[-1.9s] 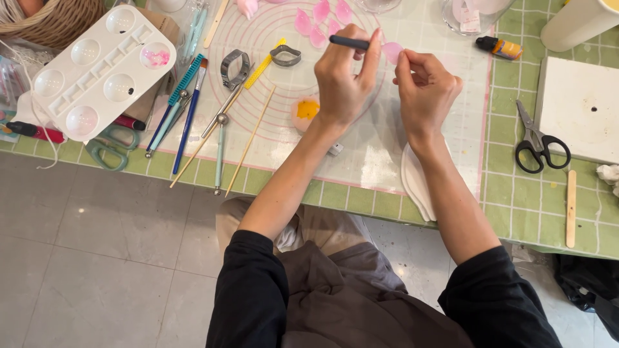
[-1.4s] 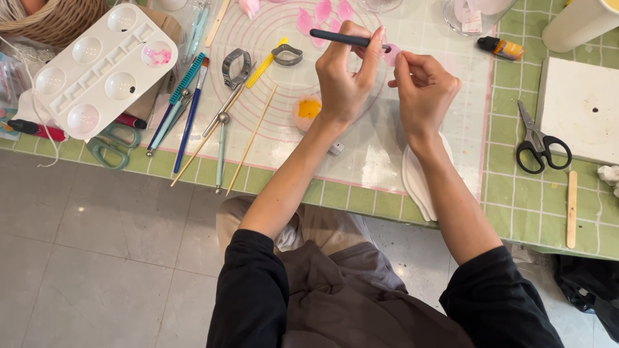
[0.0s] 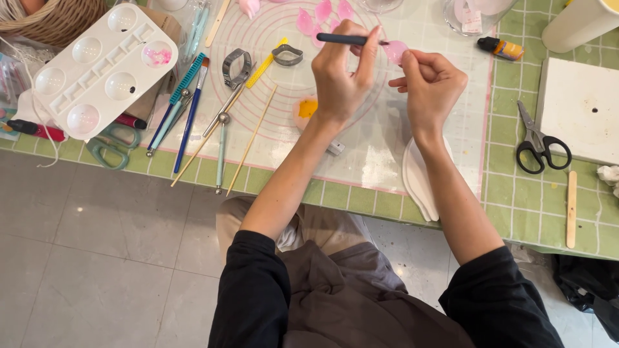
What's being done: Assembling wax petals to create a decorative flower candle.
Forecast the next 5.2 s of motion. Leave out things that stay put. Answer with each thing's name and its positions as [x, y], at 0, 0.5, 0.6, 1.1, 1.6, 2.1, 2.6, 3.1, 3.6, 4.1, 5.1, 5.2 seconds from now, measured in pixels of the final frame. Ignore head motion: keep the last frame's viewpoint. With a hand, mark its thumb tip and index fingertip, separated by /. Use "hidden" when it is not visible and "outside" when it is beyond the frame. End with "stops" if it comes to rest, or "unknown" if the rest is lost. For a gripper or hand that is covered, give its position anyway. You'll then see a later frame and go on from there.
black-handled paintbrush: [355, 40] [353, 42] [360, 45] [358, 40] [346, 37] [359, 41] [361, 37] [359, 37] [312, 23] [331, 21] [338, 24] [326, 22]
left hand: [376, 32]/[370, 40] [376, 32]/[371, 38] [386, 39]/[379, 45] [377, 34]/[369, 44] [373, 31]/[367, 36] [382, 38]/[376, 41] [382, 34]/[373, 41] [379, 33]/[371, 41] [344, 15]/[338, 21] [338, 11]/[332, 11] [347, 15]/[340, 19] [341, 13]/[335, 17]

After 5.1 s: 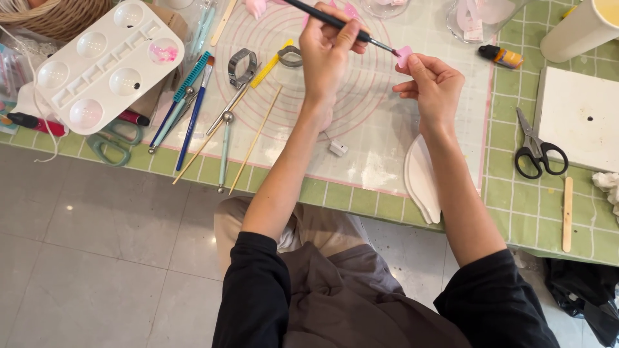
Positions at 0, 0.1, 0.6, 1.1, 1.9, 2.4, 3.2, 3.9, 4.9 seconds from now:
black-handled paintbrush: [343, 26] [332, 24] [271, 2] [247, 8] [230, 106] [244, 116] [261, 108] [259, 108] [255, 110]
pink wax petal: [403, 56] [403, 55] [389, 55] [353, 32] [324, 77] [320, 86] [328, 85] [365, 46] [365, 44]
left hand: [353, 17]/[346, 21] [347, 16]/[340, 20] outside [235, 5]/[240, 0] [215, 105]/[221, 98] [231, 116]/[236, 109] [251, 107]/[256, 98] [250, 108]/[252, 101] [245, 108]/[249, 104]
right hand: [413, 57]/[407, 57] [415, 56]/[408, 56] [402, 59]/[397, 60] [366, 41]/[359, 46] [332, 90]/[333, 96] [334, 99]/[331, 100] [344, 99]/[341, 99] [374, 54]/[376, 60] [353, 61]/[385, 36]

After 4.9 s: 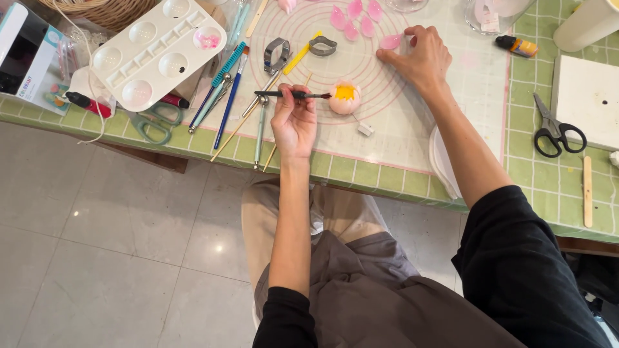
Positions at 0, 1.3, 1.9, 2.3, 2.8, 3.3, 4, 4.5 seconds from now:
black-handled paintbrush: [293, 94] [295, 93] [296, 92] [296, 92] [295, 92] [296, 91] [236, 83] [244, 101]
pink wax petal: [391, 42] [359, 72] [355, 73] [355, 74] [386, 27] [397, 27] stops
left hand: [284, 91]/[288, 87] [284, 90]/[288, 87] [286, 90]/[290, 85] [286, 89]/[291, 86] [286, 90]/[289, 87] [287, 88]/[290, 85] [249, 95]/[231, 91] [363, 111]/[344, 48]
right hand: [380, 57]/[408, 35] [361, 89]/[367, 53] [360, 87]/[362, 58] [358, 86]/[362, 59] [383, 40]/[400, 15] [402, 30]/outside [452, 62]/[448, 67] [477, 57]/[462, 66]

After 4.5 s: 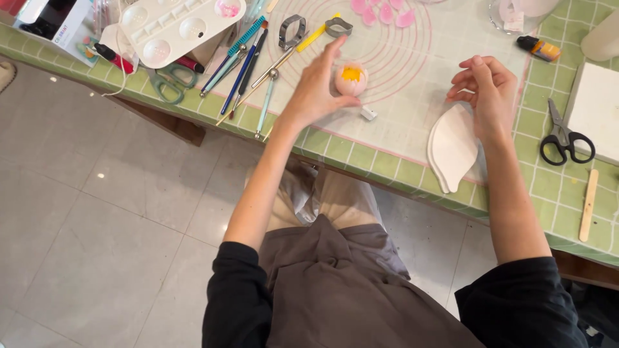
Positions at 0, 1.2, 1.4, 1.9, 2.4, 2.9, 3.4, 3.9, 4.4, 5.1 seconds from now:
pink wax petal: [359, 5] [359, 5] [359, 5] [359, 5] [358, 22] outside [449, 21] [450, 23] [453, 25] [463, 32]
pink flower candle with yellow center: [351, 79] [469, 61] [475, 56] [477, 66] [446, 70] [436, 73] [451, 66] [453, 61] [452, 59] [464, 59]
left hand: [360, 102]/[344, 38] [402, 71]/[406, 30] [314, 35]/[313, 15] [326, 6]/[326, 2] [357, 3]/[354, 4] outside outside/[449, 3] [451, 6]/[451, 5] [454, 12]/[454, 11] [453, 9]/[457, 1]
right hand: [478, 58]/[464, 67] [514, 52]/[464, 44] [520, 50]/[473, 43] [497, 50]/[467, 42] [468, 45]/[431, 43] [466, 44]/[429, 45] [485, 41]/[442, 39] [484, 39]/[452, 34] [487, 39]/[453, 35] [503, 41]/[465, 36]

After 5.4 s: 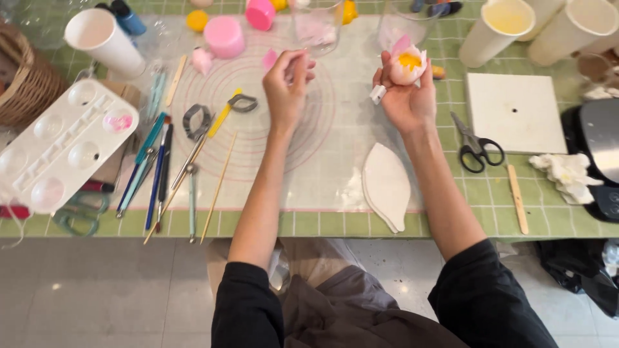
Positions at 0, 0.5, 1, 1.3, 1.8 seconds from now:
pink wax petal: [401, 45] [392, 51] [332, 81] [332, 80] [245, 62]
pink flower candle with yellow center: [407, 66] [393, 71] [350, 96] [351, 94] [356, 89]
left hand: [306, 57]/[309, 54] [315, 59]/[318, 57] [330, 68]/[333, 66] [328, 66]/[331, 65] [238, 44]/[240, 44]
right hand: [431, 60]/[403, 48] [413, 65]/[386, 57] [367, 77]/[334, 86] [369, 75]/[336, 83] [371, 70]/[343, 79]

